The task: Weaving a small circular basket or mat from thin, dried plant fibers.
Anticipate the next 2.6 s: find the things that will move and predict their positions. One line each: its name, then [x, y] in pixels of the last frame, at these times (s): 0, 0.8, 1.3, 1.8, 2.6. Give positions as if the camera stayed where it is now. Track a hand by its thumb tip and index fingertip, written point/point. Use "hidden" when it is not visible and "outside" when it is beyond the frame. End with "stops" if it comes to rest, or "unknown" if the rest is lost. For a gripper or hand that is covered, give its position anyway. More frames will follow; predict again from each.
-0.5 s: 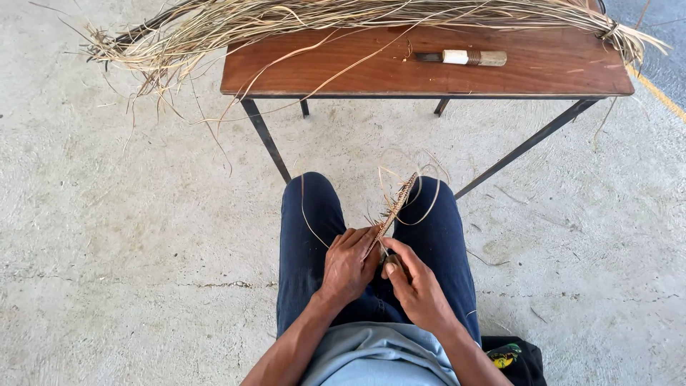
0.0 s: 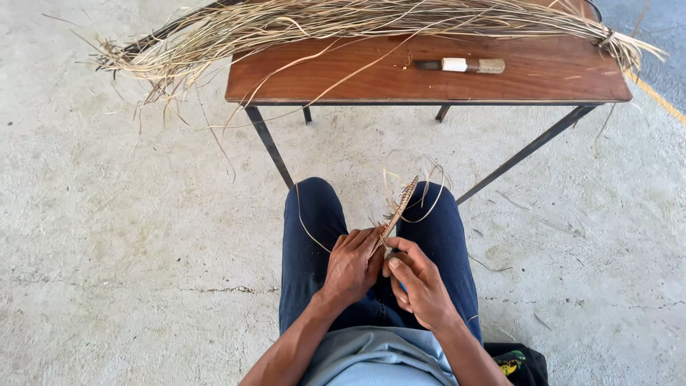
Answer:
small woven fiber mat: [390, 223] [394, 221] [400, 213] stops
left hand: [379, 248]/[380, 226] [383, 247]/[383, 220] [387, 242]/[390, 212] [389, 240]/[391, 210] [395, 237]/[395, 204]
right hand: [393, 260]/[384, 243] [394, 260]/[387, 239] [394, 260]/[394, 235] [397, 264]/[396, 235] [399, 259]/[398, 231]

